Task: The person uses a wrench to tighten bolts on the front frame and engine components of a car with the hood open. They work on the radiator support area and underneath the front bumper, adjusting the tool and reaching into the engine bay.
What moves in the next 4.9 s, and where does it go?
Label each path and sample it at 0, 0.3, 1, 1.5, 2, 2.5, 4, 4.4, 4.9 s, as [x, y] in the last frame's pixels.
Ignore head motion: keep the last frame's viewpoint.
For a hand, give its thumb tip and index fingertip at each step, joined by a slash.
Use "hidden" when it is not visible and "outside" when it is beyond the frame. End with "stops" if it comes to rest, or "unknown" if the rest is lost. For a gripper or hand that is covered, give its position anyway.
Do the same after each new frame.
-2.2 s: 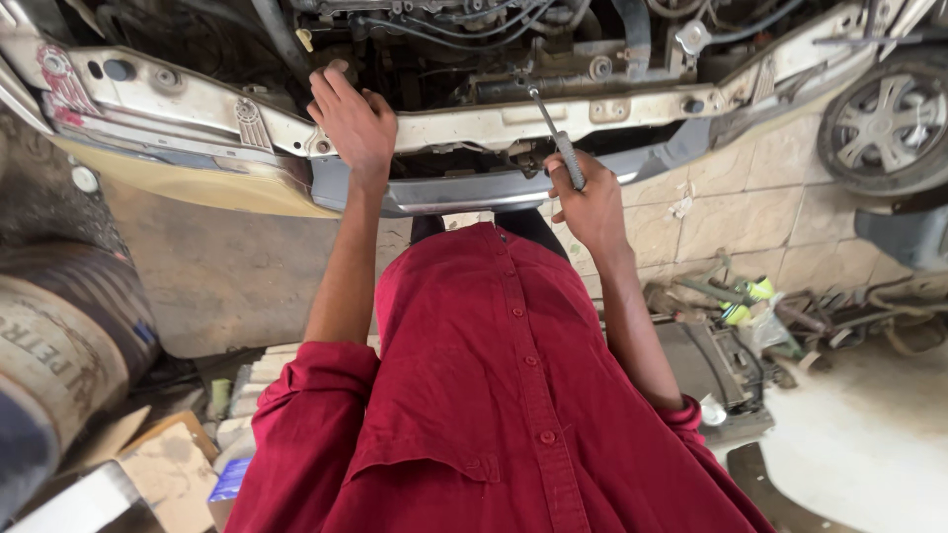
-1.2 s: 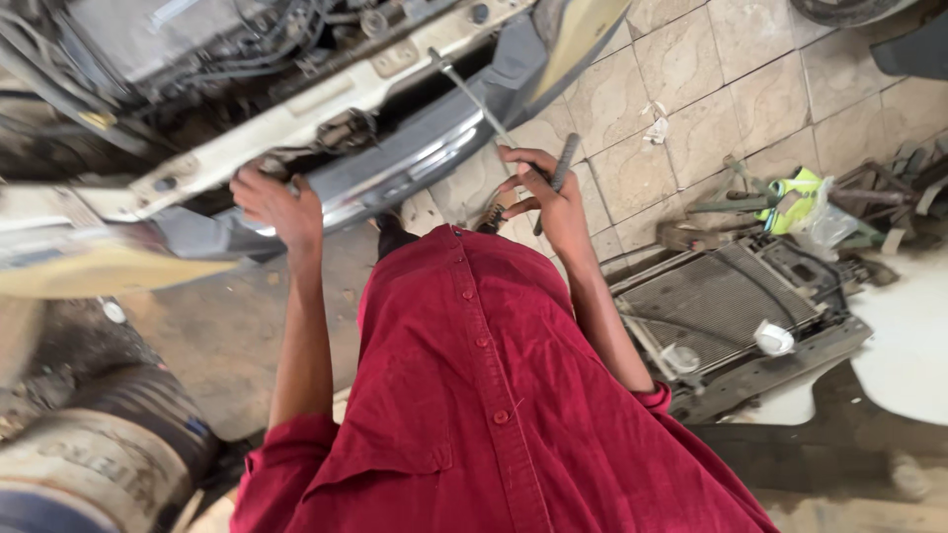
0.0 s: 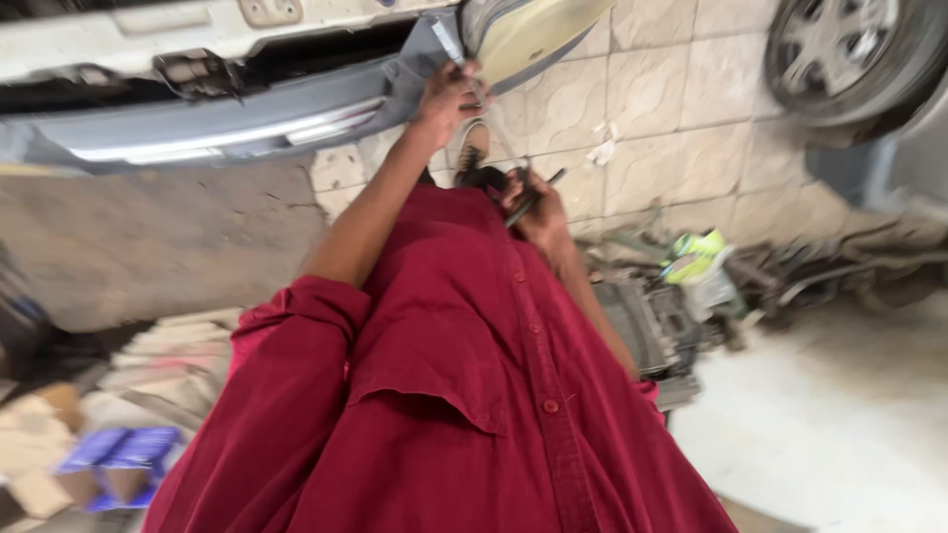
T-handle socket wrench: [493, 126] [488, 138] [461, 129] [446, 154] [450, 152] [452, 154] [447, 114] stops
left hand: [477, 55]/[488, 57] [482, 39]/[485, 51] [467, 46]/[467, 61] [454, 54]/[451, 65] [458, 50]/[461, 69] [459, 45]/[463, 59] [472, 191]/[466, 186] [483, 204]/[476, 196] [441, 176]/[428, 171]
right hand: [529, 136]/[505, 142] [493, 166]/[477, 183] [459, 193]/[450, 206] [437, 200]/[425, 219] [441, 194]/[428, 216] [445, 197]/[435, 216] [409, 206]/[412, 204] [445, 183]/[443, 195] [479, 178]/[457, 178]

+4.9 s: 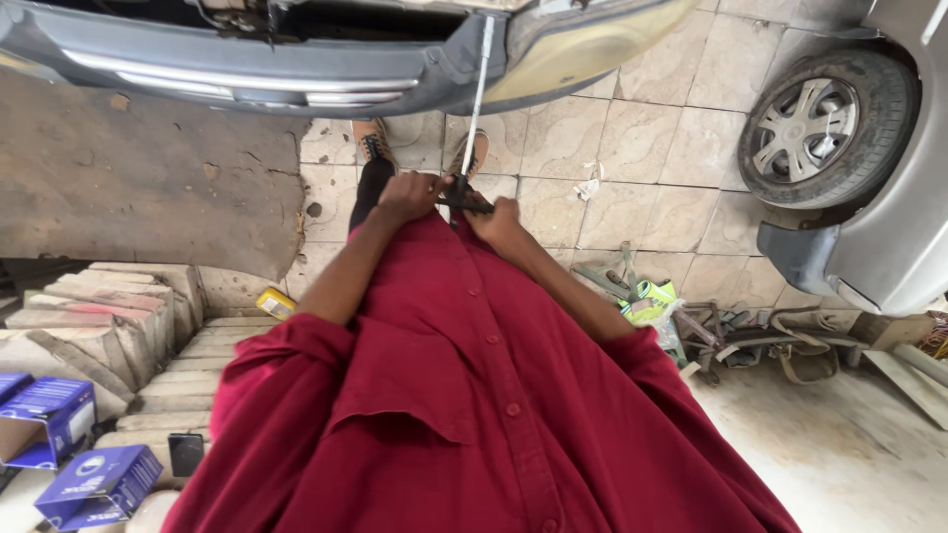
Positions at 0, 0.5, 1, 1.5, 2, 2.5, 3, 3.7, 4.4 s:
T-handle socket wrench: [476, 116] [478, 124] [482, 131] [480, 132] [476, 144] [469, 132] [478, 131] [467, 119] [469, 124]
left hand: [462, 173]/[451, 165] [473, 149]/[476, 148] [480, 129]/[480, 168] [479, 207]/[473, 190] [502, 191]/[509, 171] [475, 179]/[491, 187] [504, 208]/[501, 175] [453, 183]/[484, 178] [395, 188]/[413, 177]
right hand: [495, 183]/[474, 178] [480, 197]/[472, 180] [474, 179]/[455, 183] [479, 180]/[480, 183] [445, 222]/[463, 186] [431, 161]/[422, 157] [452, 166]/[452, 166] [426, 166]/[453, 164] [440, 158]/[438, 160]

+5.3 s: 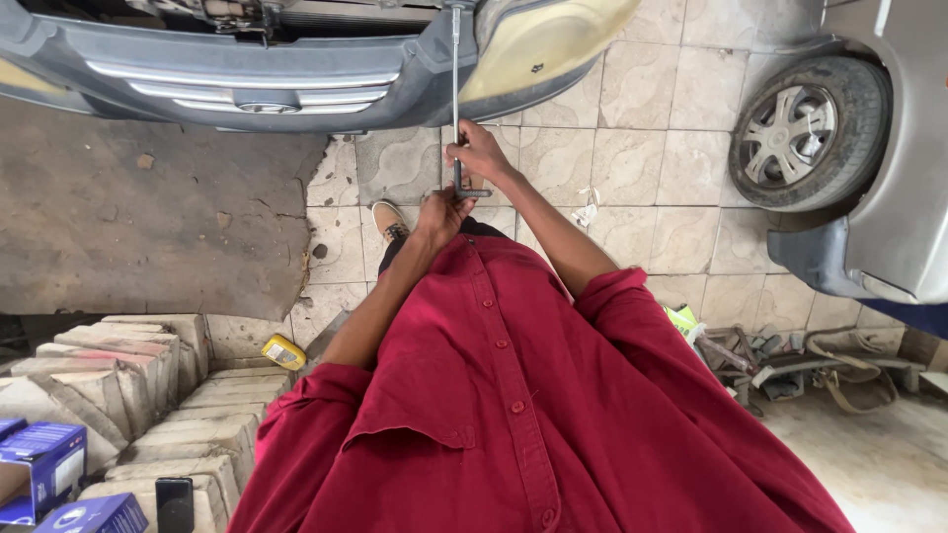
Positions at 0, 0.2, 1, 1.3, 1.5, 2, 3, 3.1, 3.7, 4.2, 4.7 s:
T-handle socket wrench: [456, 107] [446, 118] [281, 219] [227, 234] [180, 187] outside outside outside outside outside [28, 93]
left hand: [455, 167]/[472, 168] [439, 178]/[458, 180] [259, 257]/[256, 248] [233, 276]/[215, 258] [196, 238]/[190, 218] outside/[6, 143] outside/[27, 172] outside/[25, 175] outside/[41, 179] [57, 163]/[57, 138] [41, 108]/[72, 156]
right hand: [420, 136]/[433, 128] [410, 148]/[413, 132] [236, 237]/[222, 218] [189, 190]/[178, 173] [125, 107]/[123, 113] outside outside outside outside outside [60, 174]/[45, 185]

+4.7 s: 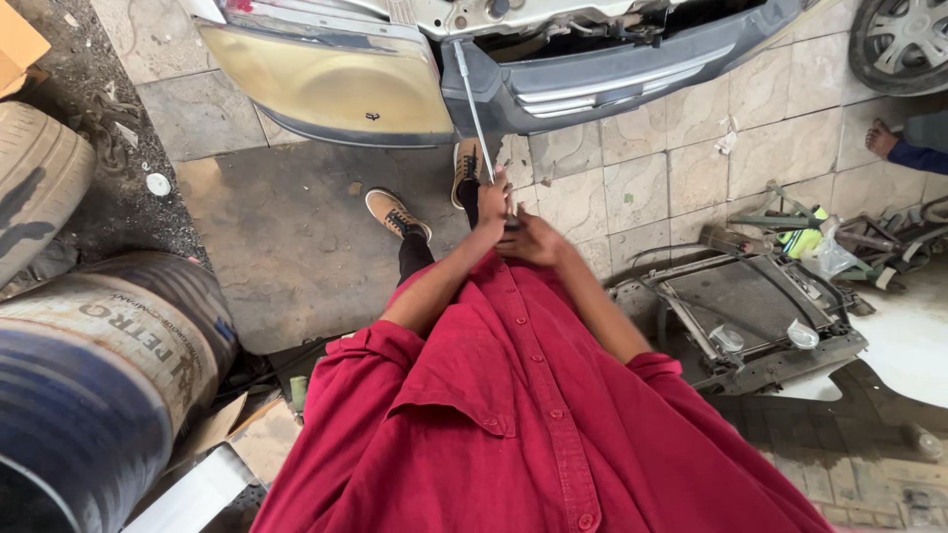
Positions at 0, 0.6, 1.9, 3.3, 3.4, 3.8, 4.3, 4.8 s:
left hand: [506, 143]/[519, 178] [510, 178]/[496, 181] [496, 133]/[498, 175] [489, 137]/[498, 159] [498, 136]/[499, 144] [496, 129]/[493, 134] [492, 125]/[498, 138] [473, 106]/[480, 144]
right hand: [510, 196]/[482, 209] [484, 195]/[489, 186] [478, 197]/[478, 186] [484, 202]/[516, 185] [483, 201]/[512, 180] [500, 201]/[514, 165] [486, 191]/[501, 184] [490, 193]/[478, 195]

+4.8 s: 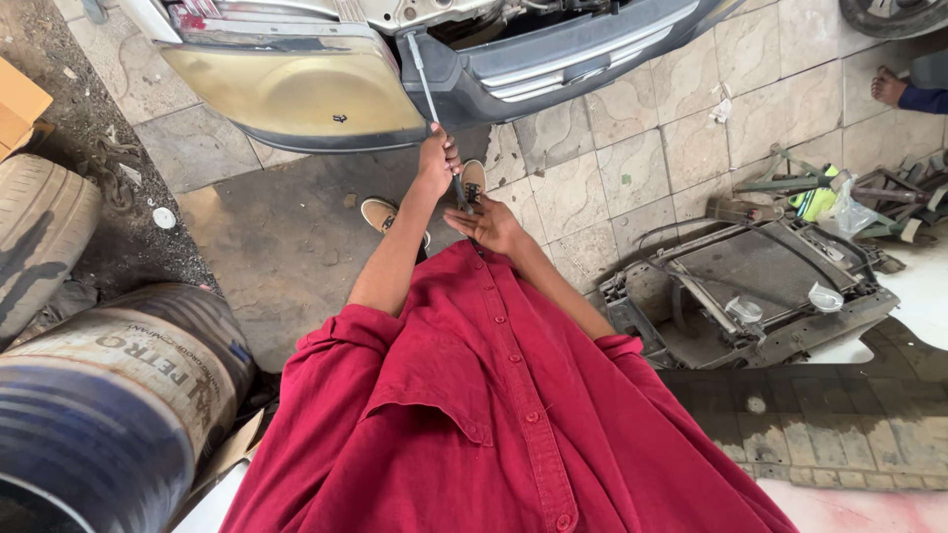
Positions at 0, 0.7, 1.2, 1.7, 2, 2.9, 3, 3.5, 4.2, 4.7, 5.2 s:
T-handle socket wrench: [437, 124] [440, 125] [457, 149] [512, 131] [584, 78] [747, 6] outside outside outside outside outside
left hand: [440, 96]/[451, 134] [450, 100]/[456, 134] [469, 114]/[469, 150] [520, 106]/[544, 127] [590, 58]/[602, 75] outside outside outside outside outside outside
right hand: [466, 181]/[455, 186] [437, 201]/[451, 168] [456, 222]/[463, 193] [581, 149]/[563, 150] [653, 113]/[641, 98] [824, 31]/[808, 33] outside outside outside outside outside

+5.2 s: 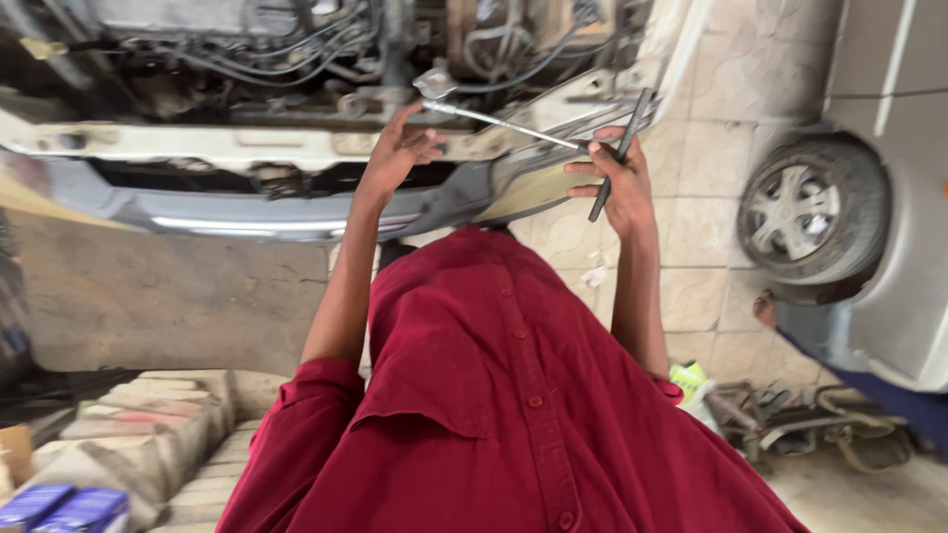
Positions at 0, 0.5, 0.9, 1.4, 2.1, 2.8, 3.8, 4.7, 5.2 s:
T-handle socket wrench: [526, 130] [405, 170] [402, 193] [402, 165] [407, 150] [411, 151] [409, 151] [432, 166] [436, 157]
left hand: [436, 127]/[425, 97] [348, 147]/[334, 101] [344, 167]/[336, 128] [299, 145]/[285, 116] [305, 102]/[299, 82] [357, 112]/[364, 94] [360, 114]/[351, 92] stops
right hand: [592, 140]/[598, 128] [449, 197]/[444, 195] [450, 212]/[439, 211] [449, 190]/[438, 184] [436, 148]/[430, 150] [438, 153]/[433, 152] [441, 158]/[433, 158] [461, 174]/[453, 174] [464, 168]/[456, 169]

